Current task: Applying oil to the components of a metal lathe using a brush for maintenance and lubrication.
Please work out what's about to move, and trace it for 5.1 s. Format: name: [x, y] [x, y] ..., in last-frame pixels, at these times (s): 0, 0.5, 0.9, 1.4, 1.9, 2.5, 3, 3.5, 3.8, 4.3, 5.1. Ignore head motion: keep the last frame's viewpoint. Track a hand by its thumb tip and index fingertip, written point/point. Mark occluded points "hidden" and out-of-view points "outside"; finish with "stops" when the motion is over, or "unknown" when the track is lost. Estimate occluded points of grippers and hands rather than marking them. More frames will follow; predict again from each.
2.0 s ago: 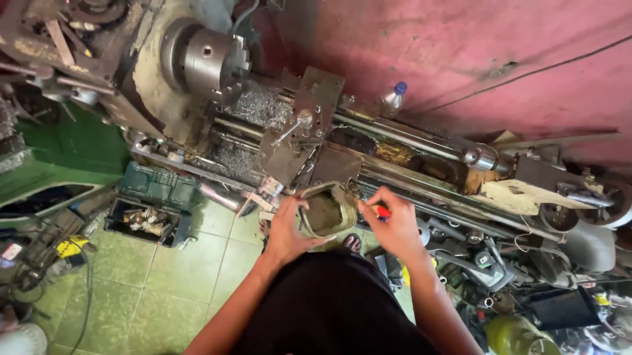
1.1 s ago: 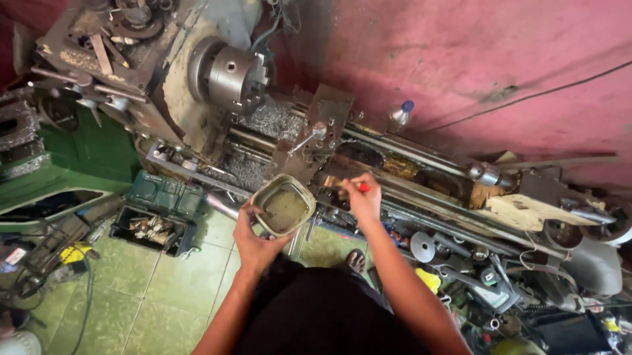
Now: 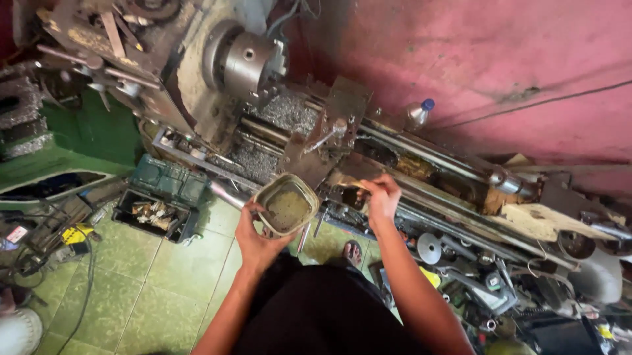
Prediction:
red-handled paintbrush: [353, 182] [357, 180] [355, 187] [355, 176] [364, 172] [352, 179] [359, 186] [349, 198] [360, 181] [357, 178] [359, 175]
right hand: [362, 181]/[371, 185] [364, 176]/[373, 178] [360, 182]/[370, 188] [361, 170]/[372, 171] [367, 170]/[375, 168] [357, 179]/[352, 186] [359, 188]/[361, 192] [353, 203]/[353, 210] [361, 190]/[363, 198] [348, 186]/[356, 188] [353, 180]/[362, 183]

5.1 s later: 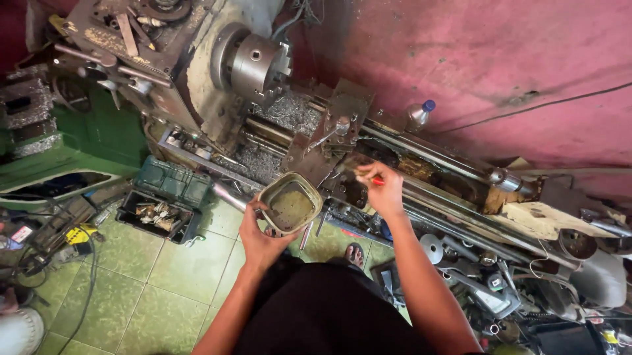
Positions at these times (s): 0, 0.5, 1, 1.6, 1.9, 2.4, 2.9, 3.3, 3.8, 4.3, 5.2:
red-handled paintbrush: [361, 175] [363, 176] [364, 190] [357, 182] [362, 175] [358, 177] [361, 188] [363, 173] [351, 188] [355, 195] [359, 180]
right hand: [355, 179]/[364, 182] [353, 183]/[363, 186] [356, 189]/[365, 193] [352, 183]/[360, 186] [355, 177]/[365, 182] [352, 181]/[361, 185] [355, 194]/[365, 197] [361, 182]/[363, 191] [351, 193]/[354, 201] [354, 201]/[357, 209] [351, 182]/[362, 184]

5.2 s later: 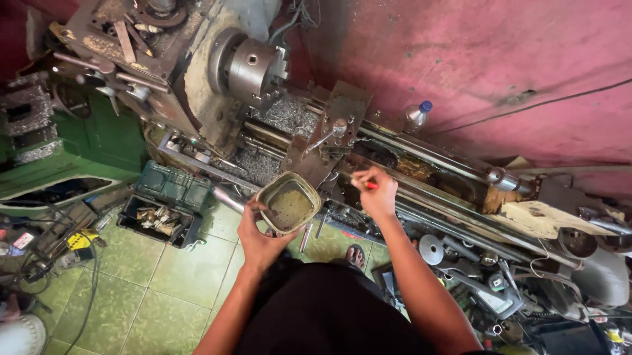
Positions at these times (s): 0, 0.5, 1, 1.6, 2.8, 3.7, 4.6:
red-handled paintbrush: [357, 180] [356, 183] [346, 198] [343, 200] [350, 188] [347, 201] [356, 189]
right hand: [348, 183]/[360, 184] [350, 187]/[357, 187] [341, 198]/[348, 201] [345, 205]/[341, 210] [349, 190]/[352, 196] [346, 202]/[352, 208] [355, 190]/[366, 190]

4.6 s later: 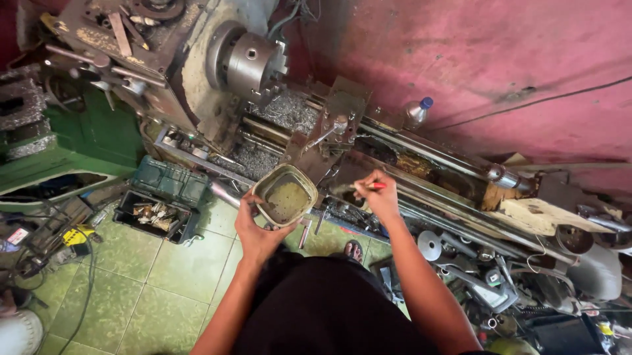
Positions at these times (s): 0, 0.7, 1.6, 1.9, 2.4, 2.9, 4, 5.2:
red-handled paintbrush: [357, 186] [358, 177] [354, 173] [368, 165] [360, 174] [359, 183] [349, 184] [345, 196]
right hand: [355, 187]/[366, 187] [359, 178]/[368, 178] [345, 177]/[356, 178] [360, 169]/[370, 176] [353, 178]/[362, 186] [355, 189]/[363, 196] [348, 191]/[352, 195] [340, 199]/[347, 205]

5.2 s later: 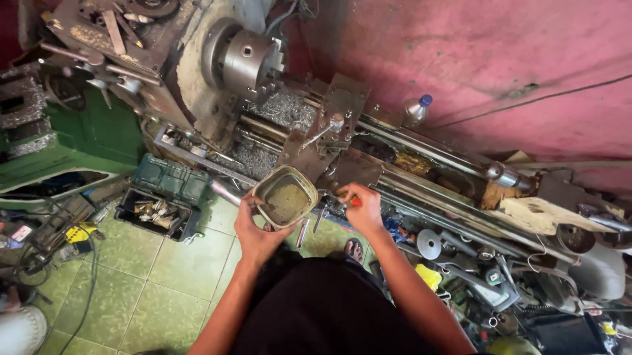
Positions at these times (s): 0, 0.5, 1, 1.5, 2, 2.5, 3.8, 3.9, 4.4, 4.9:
red-handled paintbrush: [344, 195] [360, 195] [355, 193] [356, 185] [370, 163] [369, 169] [367, 166] [353, 181] [376, 164] [356, 181]
right hand: [339, 198]/[345, 203] [351, 195]/[360, 200] [352, 196]/[361, 197] [351, 188]/[362, 188] [367, 159]/[376, 165] [363, 164]/[372, 173] [357, 168]/[368, 174] [344, 184]/[355, 187] [377, 162]/[385, 169] [361, 175]/[369, 179]

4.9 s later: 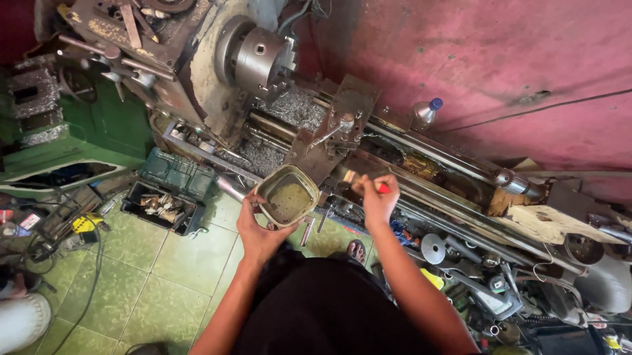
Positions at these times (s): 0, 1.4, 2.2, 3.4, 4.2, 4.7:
red-handled paintbrush: [361, 181] [366, 174] [370, 179] [361, 192] [375, 170] [384, 154]
left hand: [298, 220]/[261, 201] [298, 223]/[262, 203] [300, 223]/[264, 204] [303, 220]/[268, 201] [312, 223]/[275, 204] [308, 222]/[270, 204]
right hand: [366, 175]/[374, 180] [369, 166]/[380, 171] [374, 175]/[384, 180] [357, 190]/[368, 189] [371, 177]/[382, 178] [374, 155]/[386, 161]

